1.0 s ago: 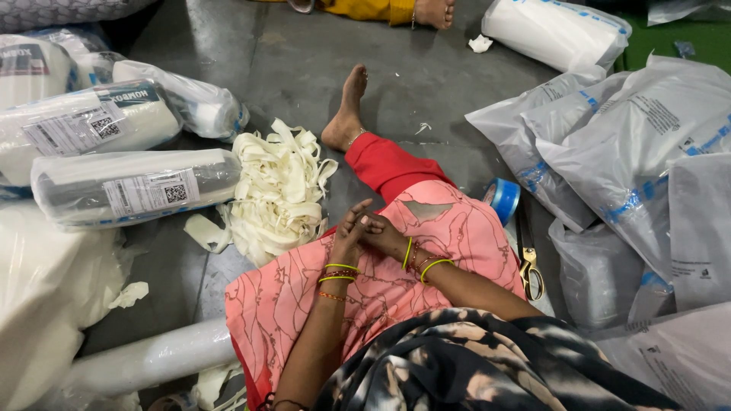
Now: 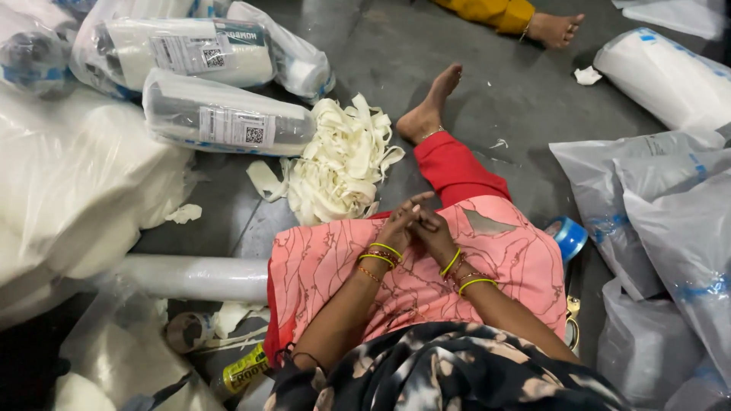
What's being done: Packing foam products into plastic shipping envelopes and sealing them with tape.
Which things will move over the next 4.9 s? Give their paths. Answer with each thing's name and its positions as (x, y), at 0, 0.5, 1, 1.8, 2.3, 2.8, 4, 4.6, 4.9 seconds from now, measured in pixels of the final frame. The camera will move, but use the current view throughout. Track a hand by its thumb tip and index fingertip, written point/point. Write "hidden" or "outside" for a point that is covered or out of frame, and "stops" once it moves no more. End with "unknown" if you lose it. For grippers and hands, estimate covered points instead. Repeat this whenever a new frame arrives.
left hand: (418, 208)/(431, 194) (427, 211)/(436, 195) (424, 210)/(436, 197) (444, 236)/(448, 206) (463, 260)/(461, 218) (465, 266)/(466, 221) (467, 265)/(453, 208) (480, 303)/(507, 275) (480, 314)/(503, 280)
right hand: (411, 223)/(409, 215) (419, 215)/(413, 211) (420, 216)/(421, 207) (426, 215)/(420, 209) (438, 204)/(429, 213) (441, 200)/(427, 211) (441, 201)/(425, 213) (430, 201)/(419, 208) (416, 208)/(413, 214)

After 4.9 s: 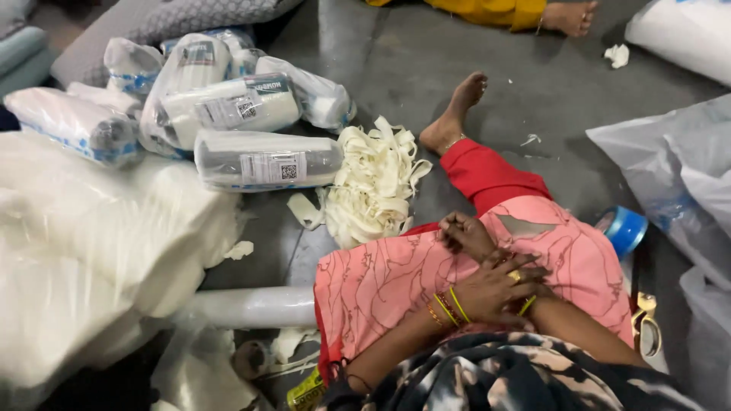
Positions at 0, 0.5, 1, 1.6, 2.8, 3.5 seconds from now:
left hand: (524, 326)/(544, 287) (502, 291)/(516, 266) (505, 294)/(502, 255) (497, 266)/(498, 252) (458, 222)/(467, 221) (423, 220)/(429, 210)
right hand: (444, 222)/(443, 228) (444, 237)/(448, 231) (454, 257)/(441, 245) (453, 257)/(443, 246) (446, 256)/(443, 244) (445, 240)/(447, 248)

